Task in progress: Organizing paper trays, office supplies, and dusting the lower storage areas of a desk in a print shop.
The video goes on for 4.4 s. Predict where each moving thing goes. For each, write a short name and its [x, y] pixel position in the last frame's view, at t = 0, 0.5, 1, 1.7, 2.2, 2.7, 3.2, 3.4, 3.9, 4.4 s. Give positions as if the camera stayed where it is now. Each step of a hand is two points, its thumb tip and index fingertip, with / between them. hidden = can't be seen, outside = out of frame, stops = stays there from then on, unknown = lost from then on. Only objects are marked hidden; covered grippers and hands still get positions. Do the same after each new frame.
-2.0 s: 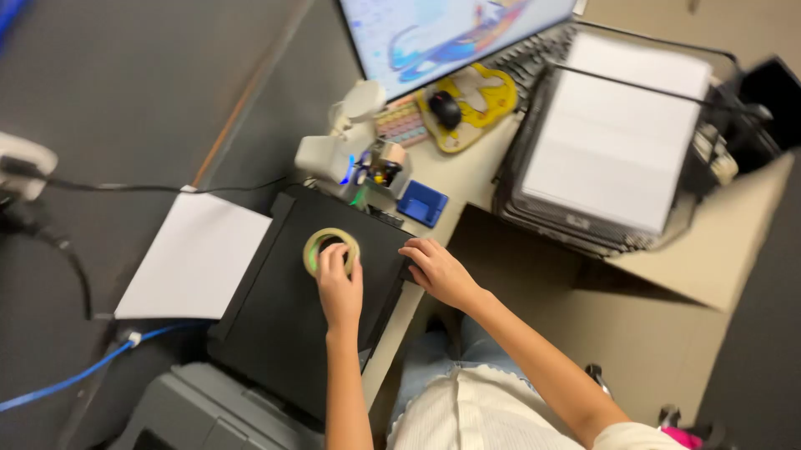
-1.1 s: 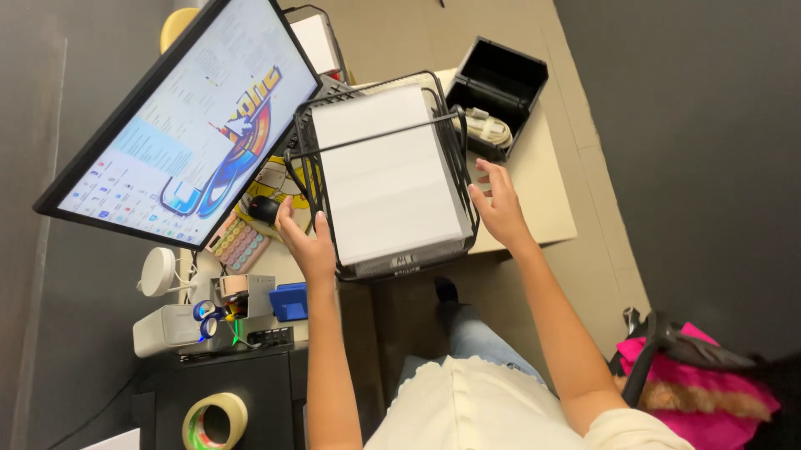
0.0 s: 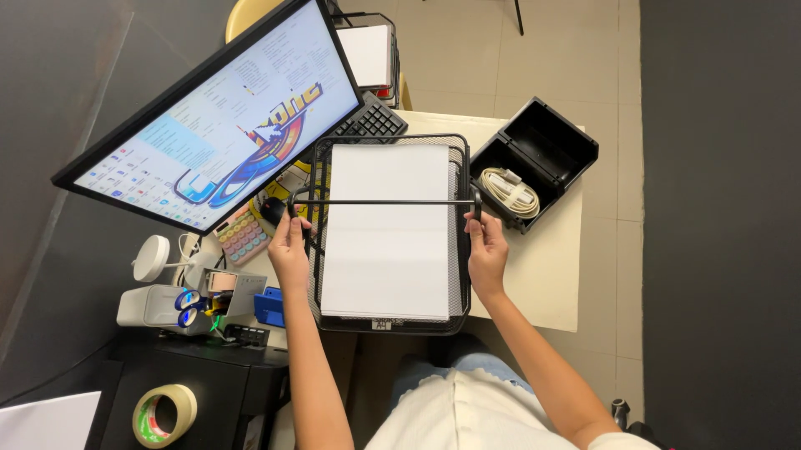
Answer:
black mesh paper tray with white sheets: [387, 234] [384, 288] [387, 387] outside outside outside outside outside outside outside
left hand: [296, 218]/[297, 203] [285, 287]/[289, 273] [277, 413]/[288, 418] outside outside outside outside outside outside outside
right hand: [471, 221]/[465, 218] [469, 259]/[463, 256] [471, 341]/[467, 343] [406, 449]/[406, 449] outside outside outside outside outside outside

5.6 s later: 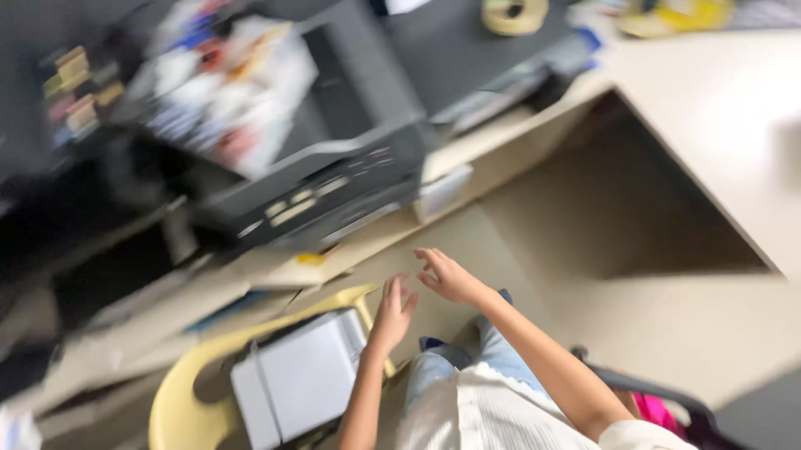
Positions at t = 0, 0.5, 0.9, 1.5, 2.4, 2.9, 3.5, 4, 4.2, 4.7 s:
left hand: [415, 297]/[406, 275] [619, 253]/[623, 232] [722, 294]/[733, 279] [724, 335]/[744, 333] [729, 252]/[747, 245] outside outside outside outside outside
right hand: [420, 279]/[415, 253] [614, 259]/[627, 233] [710, 300]/[742, 279] [708, 332]/[753, 336] [723, 257]/[764, 254] outside outside outside outside outside

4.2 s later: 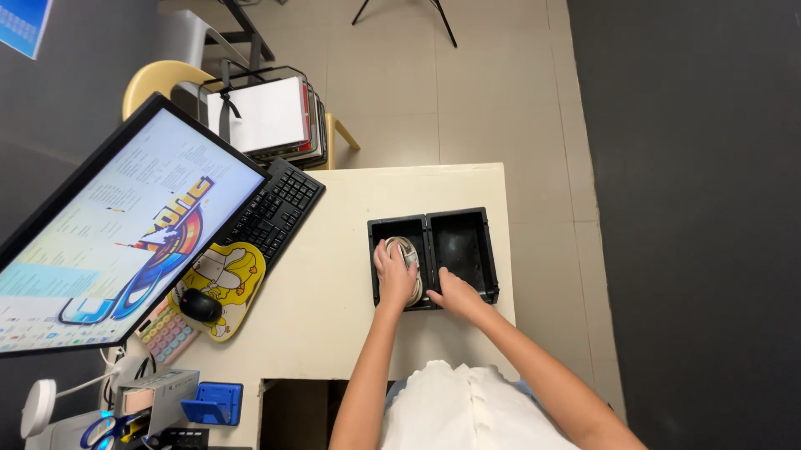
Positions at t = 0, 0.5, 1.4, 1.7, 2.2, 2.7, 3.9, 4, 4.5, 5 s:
black two-compartment storage bin: [433, 259] [433, 259] [431, 258] [380, 278] stops
coiled white extension cord: [402, 266] [403, 268] [398, 281] [414, 279] [468, 262] [452, 262] [419, 259] [420, 278] stops
silver stationery holder with scissors: [153, 402] [153, 402] [153, 402] [153, 402] [153, 402] [153, 402] [153, 402] [153, 402] [153, 402] [135, 422]
left hand: [414, 264]/[396, 241] [421, 276]/[401, 236] [413, 299]/[380, 261] [432, 296]/[397, 252] [475, 282]/[448, 239] [457, 284]/[436, 253] [381, 302]/[367, 277] [357, 305]/[352, 287] [158, 401]/[127, 407] [156, 424]/[141, 435]
right hand: [428, 294]/[444, 278] [427, 294]/[446, 286] [430, 295]/[445, 276] [421, 317]/[424, 259] [465, 268]/[493, 239] [452, 268]/[473, 236] [399, 280]/[402, 247] [371, 286]/[369, 254] [208, 388]/[187, 370] [151, 419]/[117, 398]

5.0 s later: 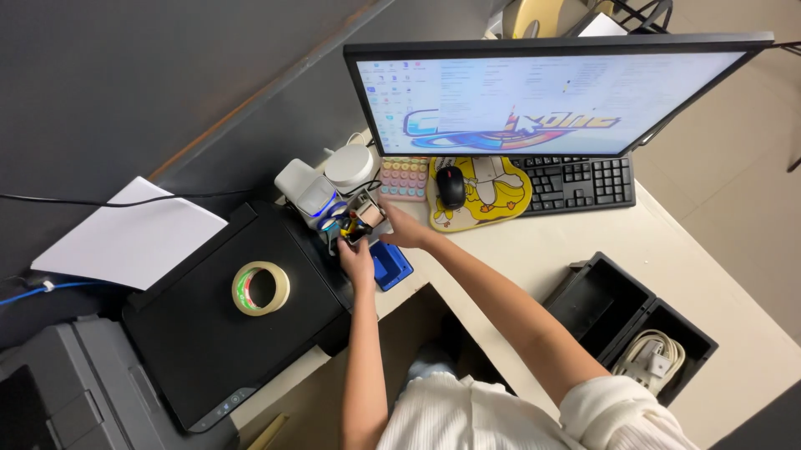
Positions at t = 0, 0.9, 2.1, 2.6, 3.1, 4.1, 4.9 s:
blue hole punch: [390, 264] [390, 264] [611, 319] [619, 310] [597, 287] stops
silver stationery holder with scissors: [359, 221] [401, 210] [401, 211] [401, 211] [401, 211] [401, 211] [367, 234]
left hand: [365, 236]/[345, 229] [387, 226]/[380, 216] [614, 361]/[624, 318] [631, 340]/[625, 298] [610, 313]/[603, 284] [422, 243]/[424, 236] [402, 259]/[360, 254]
right hand: [382, 238]/[377, 198] [414, 226]/[422, 203] [650, 342]/[636, 329] [627, 353]/[657, 331] [622, 343]/[638, 321] [454, 263]/[456, 229] [385, 249]/[374, 201]

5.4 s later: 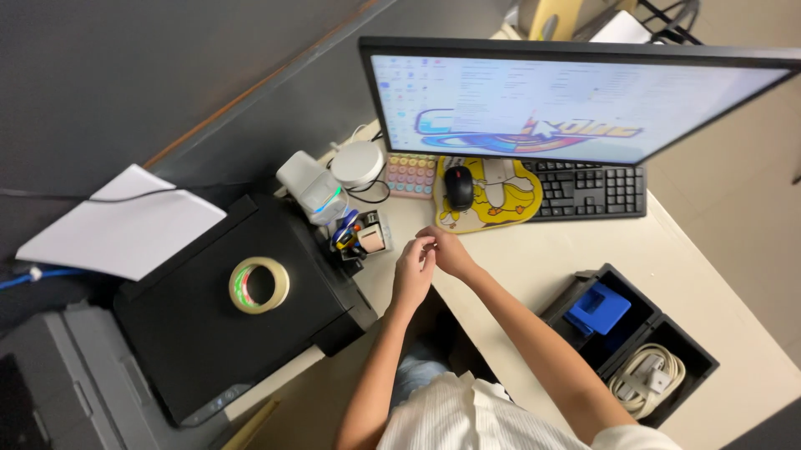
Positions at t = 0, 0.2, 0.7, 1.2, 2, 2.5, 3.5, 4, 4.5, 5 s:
coiled white extension cord: [646, 380] [646, 380] [646, 380] [646, 380] [646, 380] [646, 380] [663, 392] [663, 388] [652, 390] [647, 387]
roll of masking tape: [259, 285] [259, 285] [263, 291] [465, 306] [693, 381] [661, 355] [663, 345] [648, 345] [646, 350] [656, 351]
left hand: [433, 251]/[432, 238] [390, 254]/[390, 243] [290, 310]/[282, 305] [475, 337]/[475, 326] [660, 413]/[671, 392] [638, 404]/[642, 394] [626, 391]/[628, 385] [643, 389]/[647, 375] [664, 371]/[671, 348] [681, 375]/[699, 353]
right hand: [427, 248]/[419, 236] [392, 252]/[388, 243] [339, 323]/[326, 309] [478, 326]/[472, 313] [715, 410]/[694, 394] [688, 362]/[670, 356] [669, 353]/[725, 360] [688, 360]/[697, 358] [698, 377]/[711, 371] [698, 373]/[699, 366]

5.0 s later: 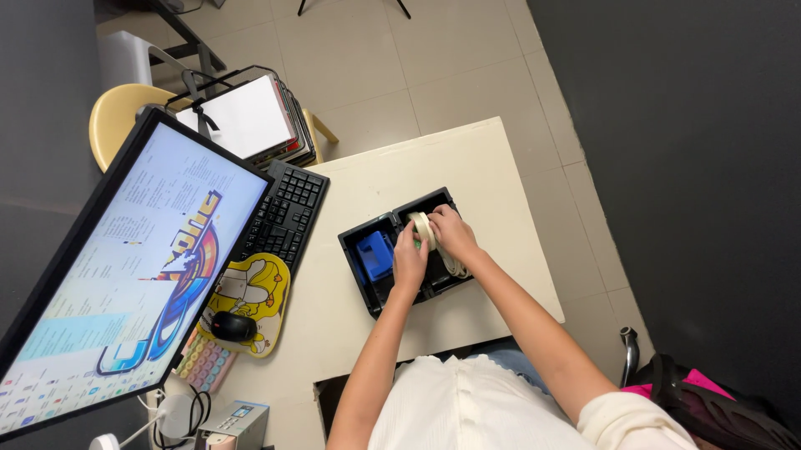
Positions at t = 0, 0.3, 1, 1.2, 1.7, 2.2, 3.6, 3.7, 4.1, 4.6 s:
left hand: [426, 238]/[411, 218] [434, 246]/[413, 213] [487, 239]/[467, 221] [532, 229]/[514, 215] [588, 173]/[572, 159] [555, 72]/[539, 63] [317, 50]/[302, 61] [292, 69]/[276, 83] [214, 134]/[200, 167] [194, 170]/[186, 185]
right hand: [430, 222]/[428, 217] [428, 220]/[427, 217] [498, 232]/[485, 214] [549, 218]/[532, 201] [600, 172]/[581, 152] [573, 63]/[552, 46] [318, 22]/[295, 32] [292, 37]/[270, 49] [207, 97]/[187, 111] [160, 180]/[144, 193]

